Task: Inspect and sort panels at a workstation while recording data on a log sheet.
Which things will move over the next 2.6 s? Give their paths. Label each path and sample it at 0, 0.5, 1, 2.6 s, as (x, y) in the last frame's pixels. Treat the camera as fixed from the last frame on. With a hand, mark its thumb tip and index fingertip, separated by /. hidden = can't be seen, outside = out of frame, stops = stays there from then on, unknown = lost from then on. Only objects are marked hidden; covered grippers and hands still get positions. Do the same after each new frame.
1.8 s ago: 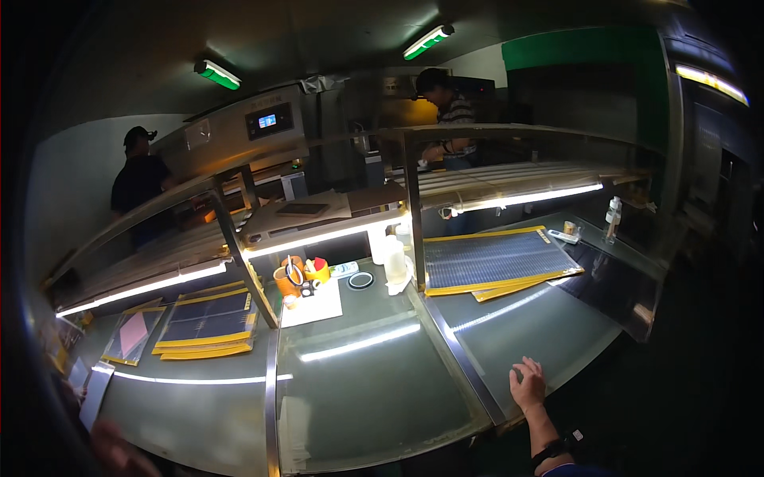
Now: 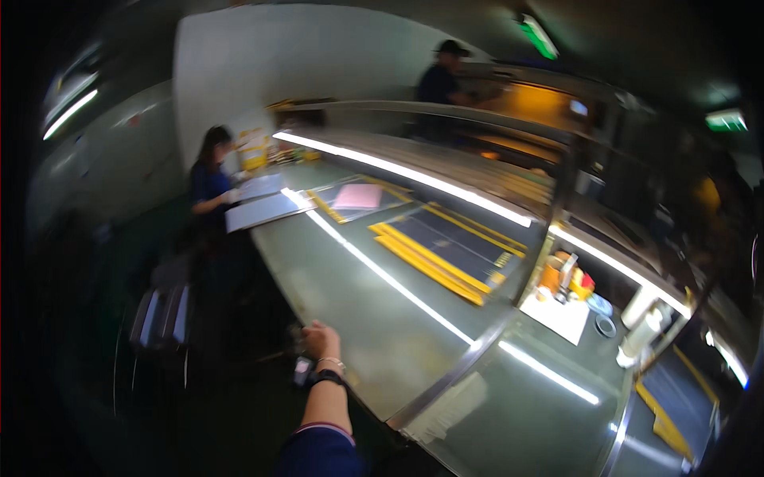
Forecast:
left hand: (309, 323)/(305, 333) (305, 320)/(301, 332) (304, 318)/(300, 331) (302, 338)/(293, 336)

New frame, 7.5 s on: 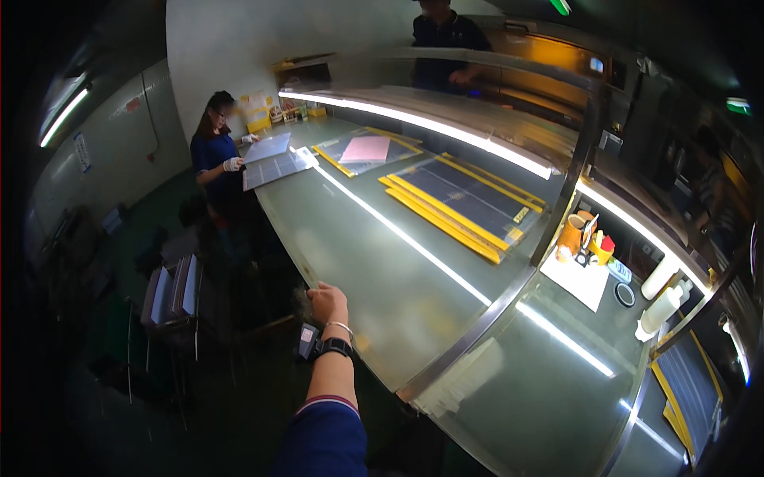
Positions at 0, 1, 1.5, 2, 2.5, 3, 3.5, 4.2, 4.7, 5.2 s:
left hand: (320, 281)/(317, 294) (316, 282)/(311, 294) (319, 279)/(314, 292) (308, 276)/(304, 289) stops

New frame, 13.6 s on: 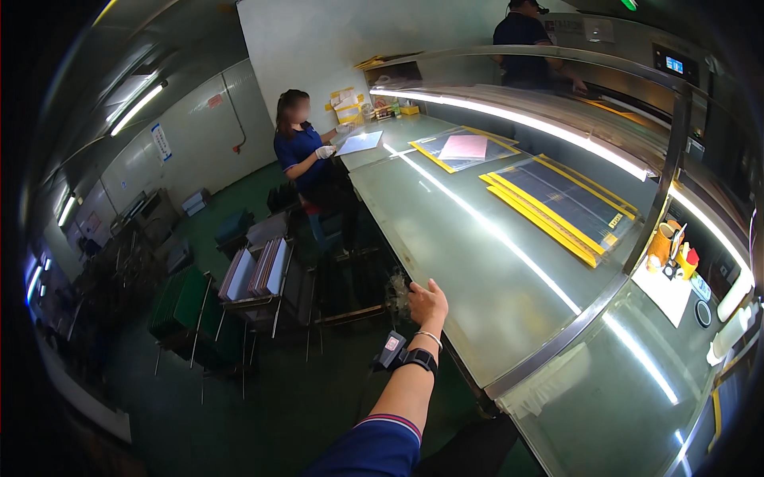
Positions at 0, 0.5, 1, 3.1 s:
left hand: (430, 280)/(416, 287) (431, 282)/(416, 288) (437, 279)/(429, 283) (564, 463)/(563, 441)

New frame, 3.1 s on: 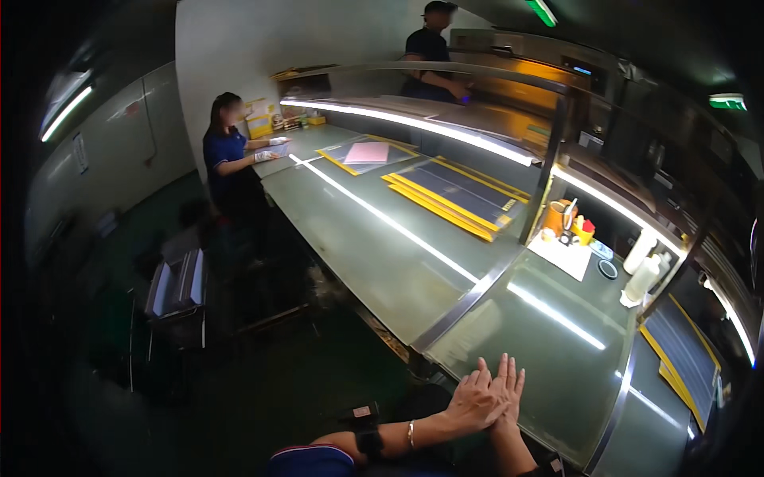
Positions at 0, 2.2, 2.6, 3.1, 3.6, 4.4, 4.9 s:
left hand: (505, 398)/(495, 379) (513, 411)/(508, 398) (513, 400)/(499, 377) (504, 409)/(497, 396) (496, 404)/(495, 398) (509, 401)/(508, 379) (508, 417)/(509, 394)

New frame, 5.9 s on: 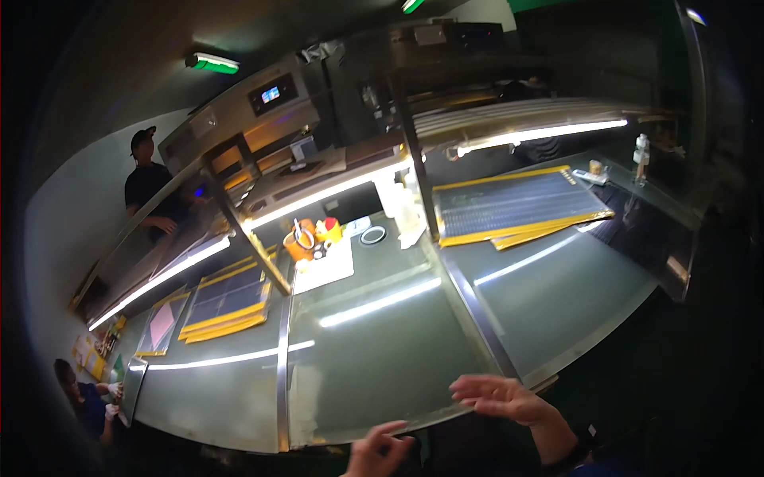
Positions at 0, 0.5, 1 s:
left hand: (404, 442)/(398, 424) (227, 407)/(209, 412) (232, 410)/(215, 414)
right hand: (481, 407)/(465, 391) (591, 361)/(593, 350) (536, 335)/(544, 322)

